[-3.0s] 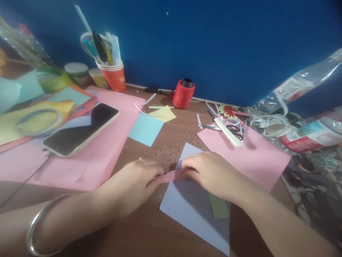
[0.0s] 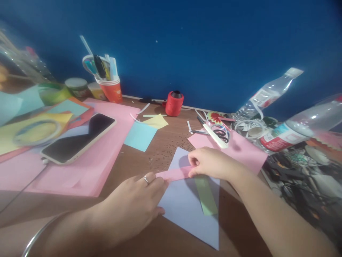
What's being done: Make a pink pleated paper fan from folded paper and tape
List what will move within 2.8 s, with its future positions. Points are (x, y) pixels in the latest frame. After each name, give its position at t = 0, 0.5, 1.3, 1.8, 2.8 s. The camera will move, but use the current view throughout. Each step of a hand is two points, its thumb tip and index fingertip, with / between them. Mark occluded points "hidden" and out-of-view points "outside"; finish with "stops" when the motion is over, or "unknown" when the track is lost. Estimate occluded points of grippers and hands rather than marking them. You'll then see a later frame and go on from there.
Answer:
pink pleated paper strip: (170, 175) (169, 176) (163, 178) (166, 178) (169, 179)
left hand: (158, 204)/(167, 184) (140, 196)/(148, 196) (151, 176)/(152, 180) (135, 186)/(142, 190) (154, 192)/(163, 182)
right hand: (192, 175)/(198, 171) (200, 173)/(207, 167) (182, 174)/(182, 180) (191, 174)/(185, 175) (189, 178)/(180, 179)

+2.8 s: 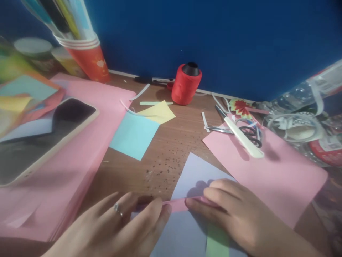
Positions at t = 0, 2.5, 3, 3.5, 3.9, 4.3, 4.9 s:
right hand: (207, 210)/(191, 205) (216, 204)/(199, 196) (220, 204)/(210, 196) (223, 205)/(217, 198) (217, 209)/(208, 211) (212, 198)/(208, 204) (210, 200)/(207, 208)

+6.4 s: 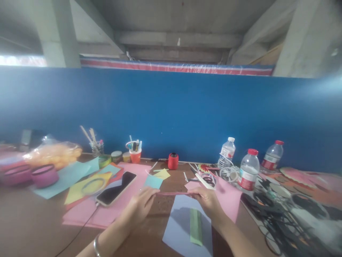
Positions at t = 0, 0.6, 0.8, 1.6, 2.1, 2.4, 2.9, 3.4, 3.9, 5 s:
pink pleated paper strip: (173, 193) (168, 208) (169, 211) (172, 202) (169, 218) (168, 201) (176, 193) (184, 194) (187, 193) (186, 193)
left hand: (153, 196)/(159, 193) (166, 208)/(162, 216) (166, 209)/(164, 216) (158, 200)/(157, 208) (162, 217)/(165, 221) (166, 208)/(165, 210) (174, 198)/(169, 203) (172, 203)/(170, 206) (172, 200)/(171, 207) (173, 202)/(172, 203)
right hand: (192, 193)/(188, 194) (171, 208)/(170, 210) (171, 208)/(174, 215) (189, 197)/(189, 203) (186, 202)/(188, 207) (186, 191)/(181, 188) (174, 193)/(173, 194) (174, 202)/(176, 199) (178, 199)/(179, 200) (177, 196)/(177, 196)

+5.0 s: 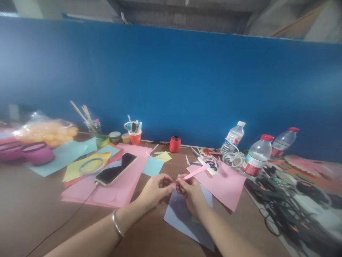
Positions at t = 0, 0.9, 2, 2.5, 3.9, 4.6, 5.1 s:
pink pleated paper strip: (188, 176) (183, 178) (185, 180) (179, 184) (178, 186) (175, 188) (164, 203)
left hand: (174, 185)/(173, 186) (173, 183)/(171, 186) (175, 186)/(174, 192) (175, 192)/(172, 193) (174, 190)/(171, 191) (175, 192)/(172, 192) (177, 190)/(175, 202)
right hand: (179, 179)/(179, 179) (184, 174)/(183, 175) (177, 182)/(179, 186) (184, 174)/(188, 180) (189, 182)/(189, 180) (190, 180)/(198, 181) (185, 186)/(190, 184)

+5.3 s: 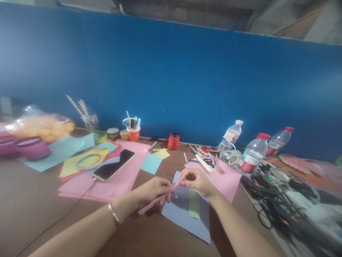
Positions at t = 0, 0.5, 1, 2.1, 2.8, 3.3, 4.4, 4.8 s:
pink pleated paper strip: (161, 197) (161, 202) (159, 204) (161, 206) (159, 207) (158, 206) (155, 208) (154, 210)
left hand: (176, 186)/(171, 198) (174, 190)/(172, 201) (178, 187)/(173, 195) (178, 185)/(177, 192) (176, 185)/(174, 193) (176, 180)/(173, 192) (177, 187)/(174, 191) (179, 188)/(174, 195)
right hand: (182, 184)/(183, 181) (182, 185)/(188, 185) (179, 181)/(181, 179) (174, 181)/(177, 185) (171, 185)/(172, 183) (178, 173)/(173, 178) (177, 182)/(176, 183) (178, 183)/(179, 186)

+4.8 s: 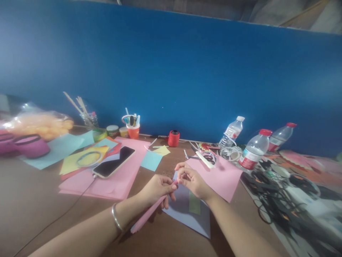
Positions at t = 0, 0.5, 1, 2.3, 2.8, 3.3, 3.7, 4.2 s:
pink pleated paper strip: (154, 206) (154, 206) (155, 207) (178, 168) (179, 168) (179, 164) (179, 164) (177, 167)
left hand: (179, 185)/(175, 191) (178, 182)/(174, 191) (176, 182)/(173, 189) (170, 173)/(169, 174) (167, 170)/(167, 171) (159, 164)/(162, 167) (162, 164)/(164, 171) (163, 170)/(161, 171)
right hand: (178, 180)/(179, 182) (176, 180)/(179, 176) (173, 178)/(177, 183) (198, 160)/(199, 163) unknown

